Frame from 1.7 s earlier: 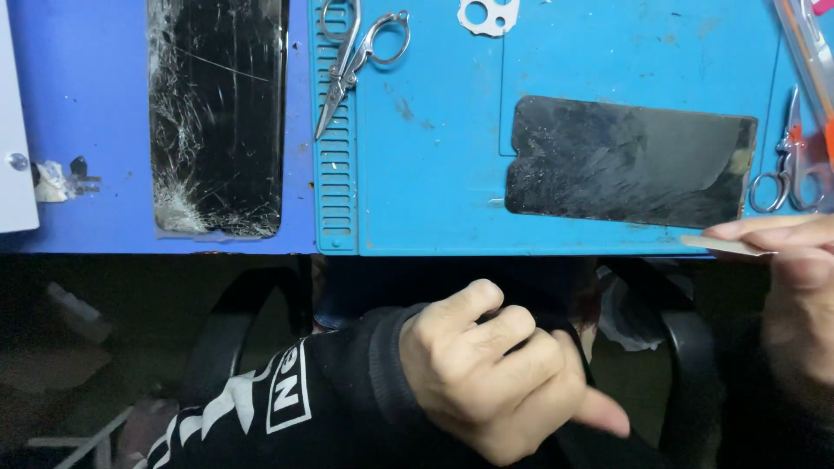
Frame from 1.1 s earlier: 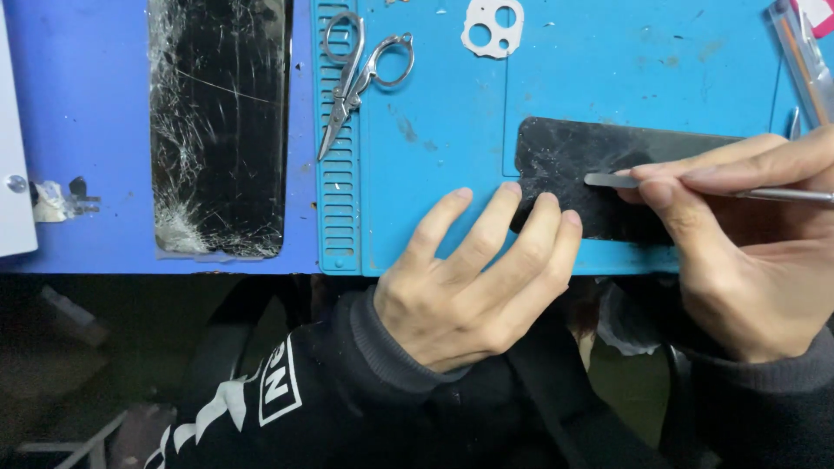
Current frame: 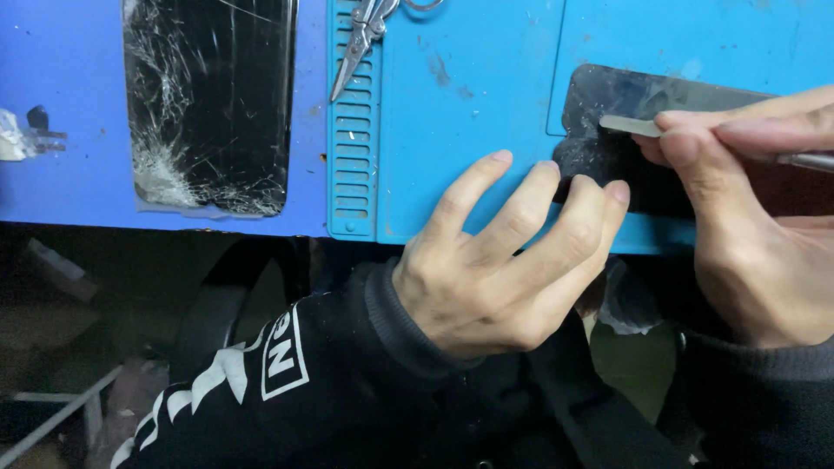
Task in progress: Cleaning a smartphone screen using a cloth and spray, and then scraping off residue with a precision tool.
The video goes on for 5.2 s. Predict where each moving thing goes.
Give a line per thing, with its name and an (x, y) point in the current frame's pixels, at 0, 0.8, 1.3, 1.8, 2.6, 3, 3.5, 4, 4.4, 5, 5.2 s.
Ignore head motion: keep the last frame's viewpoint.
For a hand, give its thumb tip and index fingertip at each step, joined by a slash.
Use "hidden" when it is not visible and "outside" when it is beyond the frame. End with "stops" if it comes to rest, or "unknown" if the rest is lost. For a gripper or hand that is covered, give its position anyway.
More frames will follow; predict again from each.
metal precision scraper knife: (730, 147) (696, 173) (675, 164) (683, 167) (693, 176) (696, 185) (688, 183) (684, 182) (673, 178) stops
left hand: (576, 244)/(602, 194) (539, 263)/(557, 243) (529, 259)/(554, 241) (534, 257)/(557, 242) (534, 260)/(558, 247) (537, 264)/(558, 247) (534, 262)/(555, 246) (534, 263)/(554, 248) (538, 265)/(552, 251) (525, 263)/(547, 248) (526, 260)/(547, 247)
right hand: (695, 131)/(700, 136) (694, 164)/(680, 170) (677, 158)/(667, 164) (672, 167)/(673, 168) (664, 167)/(670, 178) (664, 173)/(665, 180) (666, 174)/(667, 183) (658, 174)/(662, 181) (647, 167)/(648, 174) stops

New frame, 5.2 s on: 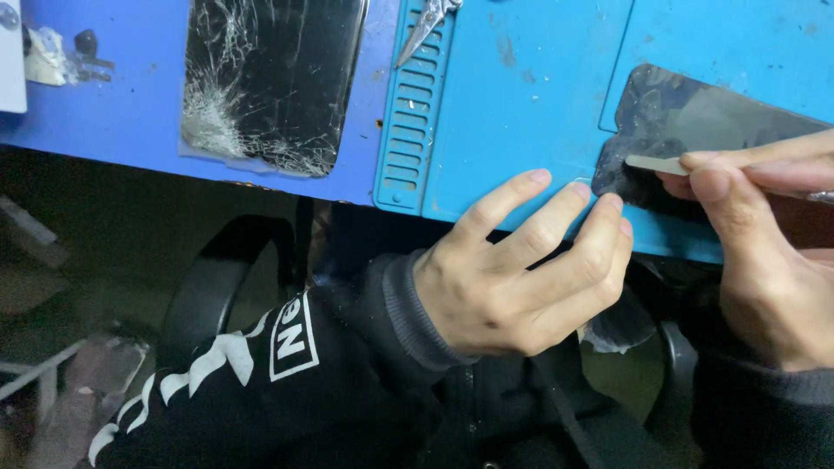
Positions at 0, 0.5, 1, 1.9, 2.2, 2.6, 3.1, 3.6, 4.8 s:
metal precision scraper knife: (732, 179) (728, 179) (726, 173) (762, 191) (755, 182) (741, 196) (755, 161) (734, 138) (811, 66)
black notched phone screen panel: (723, 155) (723, 155) (723, 155) (723, 155) (723, 155) (723, 155) (735, 163) (716, 160) (747, 117)
left hand: (583, 248)/(604, 237) (586, 253)/(604, 237) (586, 253)/(611, 233) (629, 391)/(553, 309) (575, 256)/(587, 212) (560, 234)/(587, 221) (566, 239)/(604, 199) (563, 234)/(605, 197) (644, 274)/(640, 135)
right hand: (705, 168)/(705, 173) (698, 175)/(700, 180) (698, 168)/(705, 175) (742, 179)/(740, 182) (734, 173)/(731, 180) (709, 182)/(733, 195) (766, 159)/(733, 170) (726, 133)/(707, 152) (765, 76)/(774, 74)

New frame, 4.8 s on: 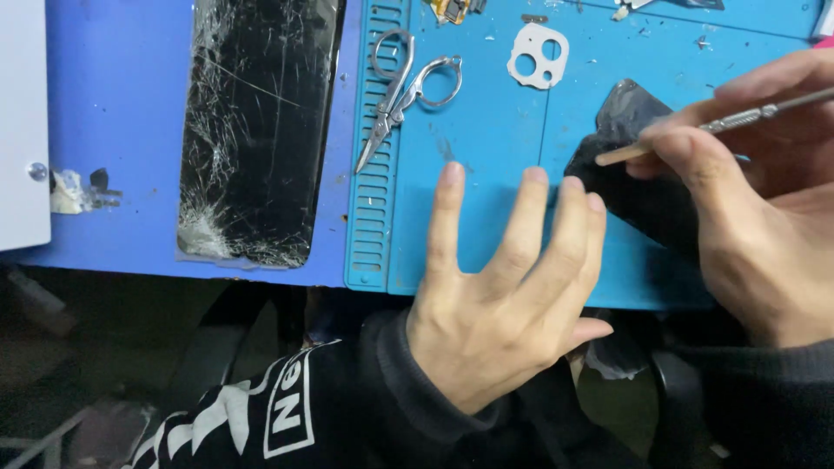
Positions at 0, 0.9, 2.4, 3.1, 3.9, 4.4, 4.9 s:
metal precision scraper knife: (719, 125) (661, 132) (669, 141) (692, 128) (673, 147) (686, 137) (685, 143)
black notched phone screen panel: (665, 180) (649, 174) stops
left hand: (601, 319)/(577, 199) (552, 257)/(573, 207) (562, 252)/(575, 207) (568, 255)/(573, 210) (569, 261)/(574, 208) (562, 253)/(570, 211) (569, 255)/(580, 208)
right hand: (684, 133)/(691, 132) (677, 121)/(662, 141) (640, 124)/(634, 148) (685, 132)/(692, 137) (645, 130)/(645, 141) (656, 128)/(662, 137) (646, 136)/(681, 131)

